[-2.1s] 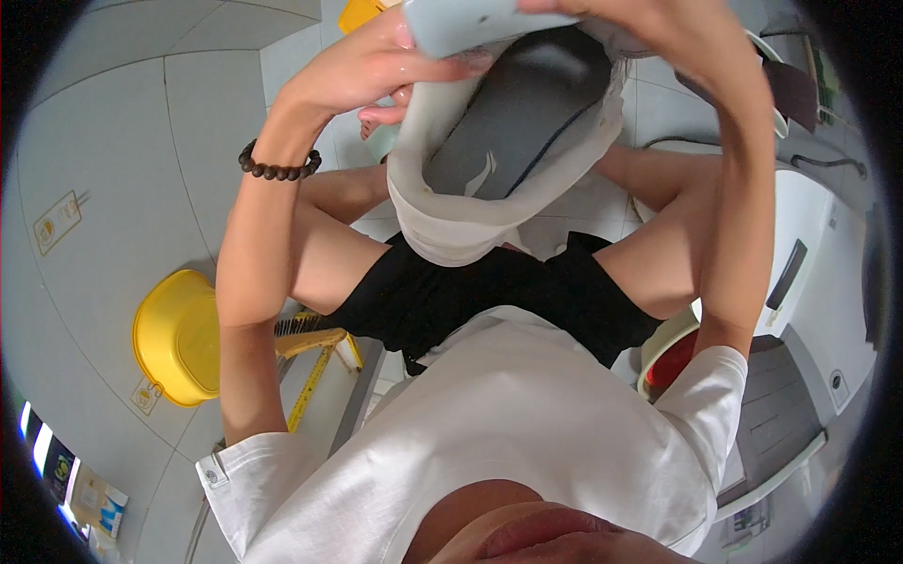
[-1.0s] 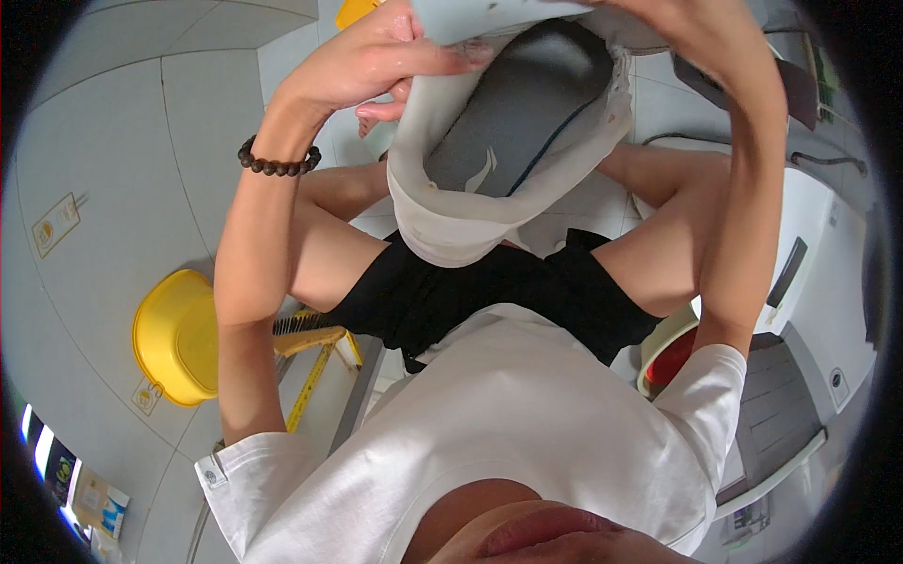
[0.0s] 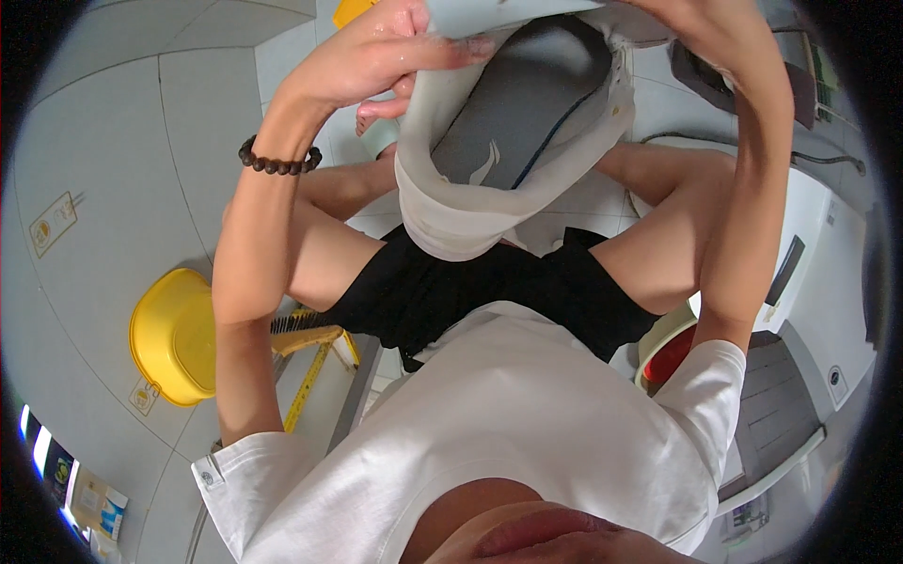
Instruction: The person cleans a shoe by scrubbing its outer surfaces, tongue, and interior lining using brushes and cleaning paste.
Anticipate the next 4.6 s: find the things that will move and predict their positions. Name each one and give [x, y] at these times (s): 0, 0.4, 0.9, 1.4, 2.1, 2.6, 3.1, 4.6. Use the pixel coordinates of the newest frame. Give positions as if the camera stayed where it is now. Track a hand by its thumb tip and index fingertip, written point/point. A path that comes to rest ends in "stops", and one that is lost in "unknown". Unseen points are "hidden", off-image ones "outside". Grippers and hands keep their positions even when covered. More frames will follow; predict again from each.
white sneaker: [508, 118] [516, 117] [515, 111] [506, 110] [501, 106] [531, 108] [520, 110] [459, 31]
gray-blue scrub brush: [508, 11] [489, 14] outside [505, 3] outside [486, 5] [501, 1] [618, 56]
left hand: [453, 57]/[468, 32] [460, 38]/[467, 34] [446, 34]/[449, 43] [450, 57]/[470, 41] [425, 57]/[446, 27] [452, 62]/[474, 51] [451, 51]/[465, 39] outside/[382, 18]

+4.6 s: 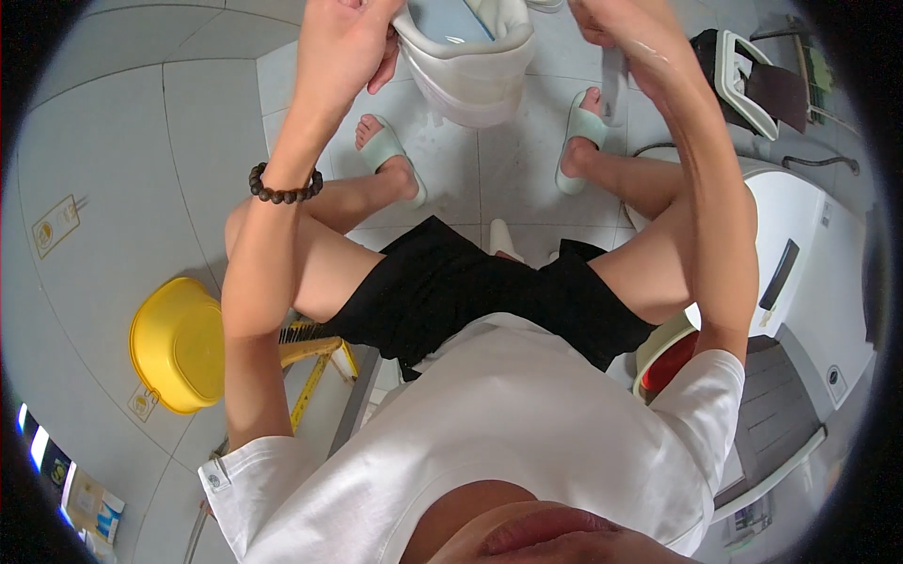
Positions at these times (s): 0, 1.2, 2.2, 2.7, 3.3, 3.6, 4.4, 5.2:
white sneaker: [466, 49] [504, 79] [512, 125] [444, 111] [442, 118] [434, 119] [433, 115] [416, 121]
gray-blue scrub brush: [614, 73] hidden outside [518, 7] [523, 39] [517, 49] [480, 55] [468, 79]
left hand: outside/[393, 35] outside [481, 41]/[480, 47] [425, 41]/[414, 43] [429, 46]/[425, 42] [432, 51]/[426, 47] [408, 43]/[418, 32] [414, 53]/[427, 37]
right hand: outside [513, 9]/outside [501, 33]/[483, 13] [511, 12]/outside [547, 44]/[547, 26] [549, 48]/[547, 28] [529, 43]/[514, 26] [531, 54]/[520, 38]

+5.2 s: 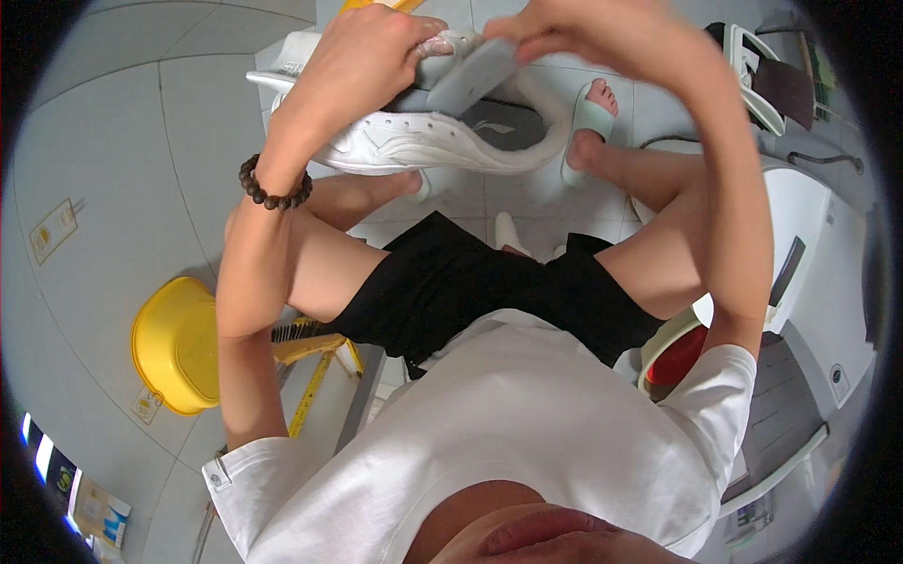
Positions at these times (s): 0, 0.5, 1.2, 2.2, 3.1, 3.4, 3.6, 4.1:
white sneaker: [426, 113] [443, 108] [431, 109] [460, 105] [460, 103] [471, 102] [470, 98] [500, 92]
gray-blue scrub brush: [483, 70] [539, 33] [490, 73] [552, 28] [640, 25] [634, 57] hidden hidden
left hand: [425, 42]/[439, 26] [439, 35]/[447, 23] [445, 41]/[452, 30] [449, 20]/[436, 24] [443, 16]/[430, 17] [440, 7]/[438, 18] [447, 5]/[439, 24] [458, 2]/[433, 16]
right hand: [550, 47]/[538, 30] [573, 29]/[565, 12] [544, 41]/[556, 33] [591, 20]/outside outside [514, 4]/outside [492, 24]/[496, 8] [497, 1]/[512, 10]

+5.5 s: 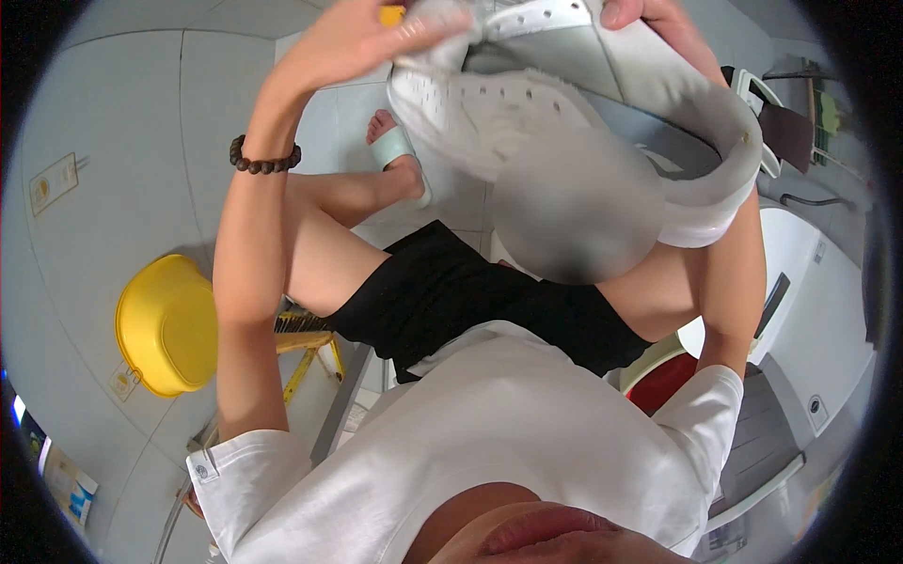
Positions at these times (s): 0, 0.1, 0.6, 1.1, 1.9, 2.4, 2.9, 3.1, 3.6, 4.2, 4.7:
white sneaker: [571, 110] [573, 88] [477, 50] [399, 33] [420, 55] [420, 59] [424, 64] [386, 58] [385, 59] [401, 63] [403, 66]
gray-blue scrub brush: hidden hidden hidden outside outside [529, 4] [543, 13] [532, 33] [528, 57] [548, 21] [543, 2]
left hand: [453, 23]/outside outside outside [344, 15]/outside [372, 25]/[405, 11] [392, 29]/[411, 13] [391, 31]/[417, 19] [336, 11]/[383, 0] [326, 9]/outside [351, 4]/outside outside
right hand: [624, 30]/[582, 19] [636, 4]/outside outside outside [537, 18]/[564, 29] outside/[563, 66] [546, 3]/[568, 71] [545, 32]/[579, 98] [534, 44]/[589, 106] [561, 22]/[598, 89] [555, 5]/[596, 70]

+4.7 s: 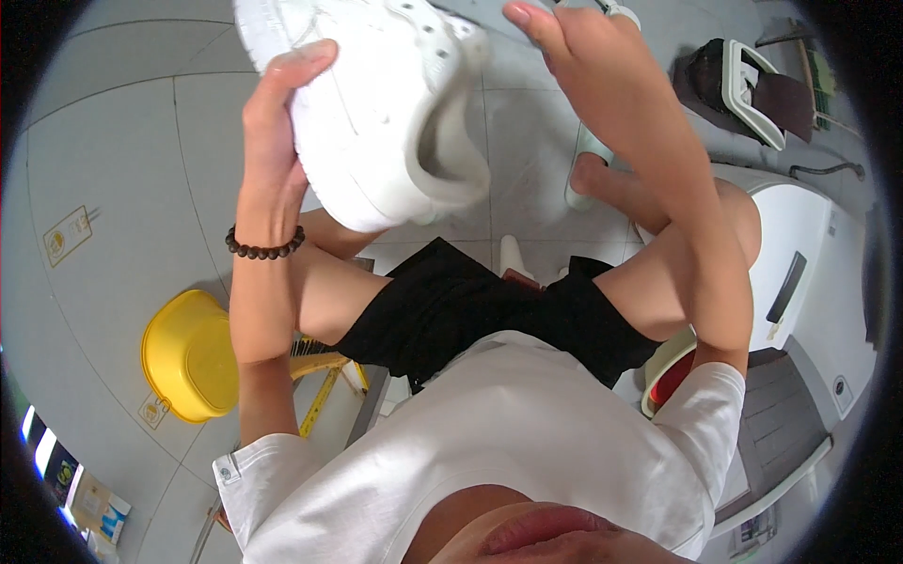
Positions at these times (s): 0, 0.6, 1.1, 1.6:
white sneaker: [374, 102] [370, 99] [354, 96] [378, 104]
gray-blue scrub brush: [501, 14] [493, 9] [493, 21] [498, 38]
left hand: [311, 47]/[347, 31] [297, 51]/[333, 35] [292, 56]/[330, 38] [316, 62]/[359, 45]
right hand: [512, 16]/[568, 75] outside/[556, 30] [516, 21]/[580, 66] [504, 38]/[572, 89]

